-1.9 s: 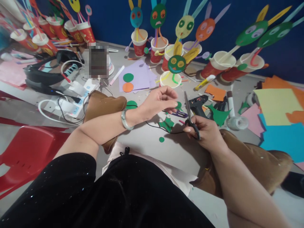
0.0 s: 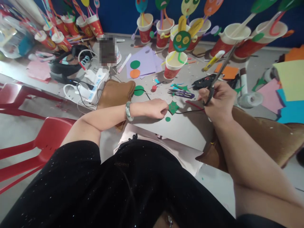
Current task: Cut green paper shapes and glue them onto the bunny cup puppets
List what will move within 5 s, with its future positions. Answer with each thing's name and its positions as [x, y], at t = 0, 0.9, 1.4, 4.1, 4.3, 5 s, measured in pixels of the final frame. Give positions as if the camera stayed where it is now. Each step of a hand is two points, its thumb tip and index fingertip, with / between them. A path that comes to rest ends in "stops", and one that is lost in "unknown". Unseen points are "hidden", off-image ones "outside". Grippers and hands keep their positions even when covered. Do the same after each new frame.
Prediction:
black-handled scissors: [215, 81] [201, 85] [201, 118] [190, 117] stops
left hand: [160, 115]/[160, 117] [166, 140]/[169, 120] [160, 140]/[166, 123] [159, 139]/[167, 120] [158, 138]/[168, 121] [158, 135]/[169, 120]
right hand: [196, 87]/[206, 93] [185, 94]/[205, 93] [204, 126]/[213, 122] unknown

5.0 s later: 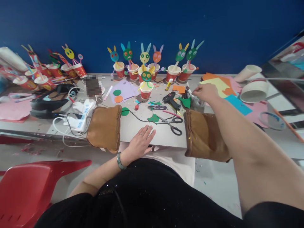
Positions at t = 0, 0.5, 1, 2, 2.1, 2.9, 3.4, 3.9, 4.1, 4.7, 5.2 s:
white marker pen: [190, 92] [190, 92] [190, 92] [200, 81] [205, 77] [169, 147] [173, 143] [170, 146] [171, 147] stops
brown marker cap: [187, 87] [187, 87] [187, 87] [202, 71] [210, 66] [152, 147] [156, 148] hidden hidden hidden hidden
left hand: [151, 147]/[155, 131] [151, 147]/[155, 131] [150, 147]/[154, 130] [150, 151]/[156, 130] [151, 153]/[156, 131] [159, 147]/[155, 144] [163, 149]/[161, 151] [165, 153]/[162, 160] [165, 151]/[164, 159] [167, 154]/[163, 162] [166, 154]/[162, 161]
right hand: [192, 91]/[194, 93] [196, 90]/[199, 92] [198, 94]/[199, 96] [199, 82]/[200, 91] [202, 81]/[201, 90] [168, 145]/[168, 145] [167, 141]/[164, 145] [164, 147]/[161, 152] [165, 147]/[163, 152] [165, 149]/[162, 153] [163, 148]/[161, 153]

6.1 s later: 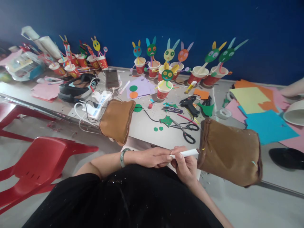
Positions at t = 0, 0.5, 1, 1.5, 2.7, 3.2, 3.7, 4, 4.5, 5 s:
white marker pen: [184, 154] [190, 156] [187, 144] [185, 135] [182, 134] [184, 134] [186, 136] [179, 137] [174, 137] [173, 137]
left hand: [178, 156]/[170, 165] [180, 159]/[166, 164] [147, 129]/[149, 126] [141, 122]/[146, 119] [157, 145]/[157, 133] [156, 147]/[158, 133] [157, 148]/[158, 134] stops
right hand: [176, 151]/[171, 155] [183, 155]/[175, 157] unknown

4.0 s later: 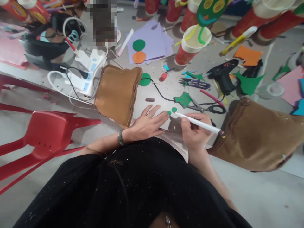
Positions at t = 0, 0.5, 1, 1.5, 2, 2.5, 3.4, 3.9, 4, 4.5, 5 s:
white marker pen: [199, 124] [191, 122] [190, 122] [189, 122] [188, 121] [188, 121] [189, 122] stops
right hand: [182, 117]/[183, 116] [175, 116]/[178, 117] [174, 116]/[176, 117] [174, 116]/[176, 117] [174, 116]/[175, 116] [174, 116]/[175, 117] [174, 116]/[176, 117] stops

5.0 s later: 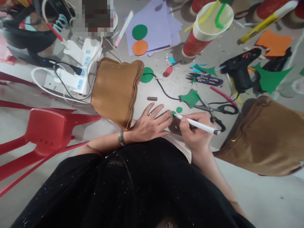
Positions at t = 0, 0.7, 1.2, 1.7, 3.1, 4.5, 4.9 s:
white marker pen: [197, 124] [197, 126] [197, 125] [211, 123] [196, 125] [209, 126] [192, 117]
right hand: [181, 117]/[182, 119] [182, 117]/[182, 120] [182, 116]/[183, 118] [199, 116]/[197, 108] [184, 119]/[184, 119] [198, 120]/[195, 114] [183, 116]/[179, 109]

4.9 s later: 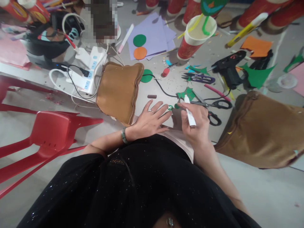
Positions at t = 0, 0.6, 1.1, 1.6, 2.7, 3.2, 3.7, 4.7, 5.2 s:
small green paper circle: [177, 106] [178, 108] [178, 110] stops
white marker pen: [190, 112] [194, 119] [184, 119] [205, 125] [200, 123] stops
left hand: [169, 128]/[170, 112] [173, 132]/[174, 117] [172, 134]/[175, 121] stops
right hand: [181, 111]/[177, 105] [184, 119]/[179, 110] [178, 120]/[175, 111] [196, 121]/[192, 112] [184, 117]/[186, 116] stops

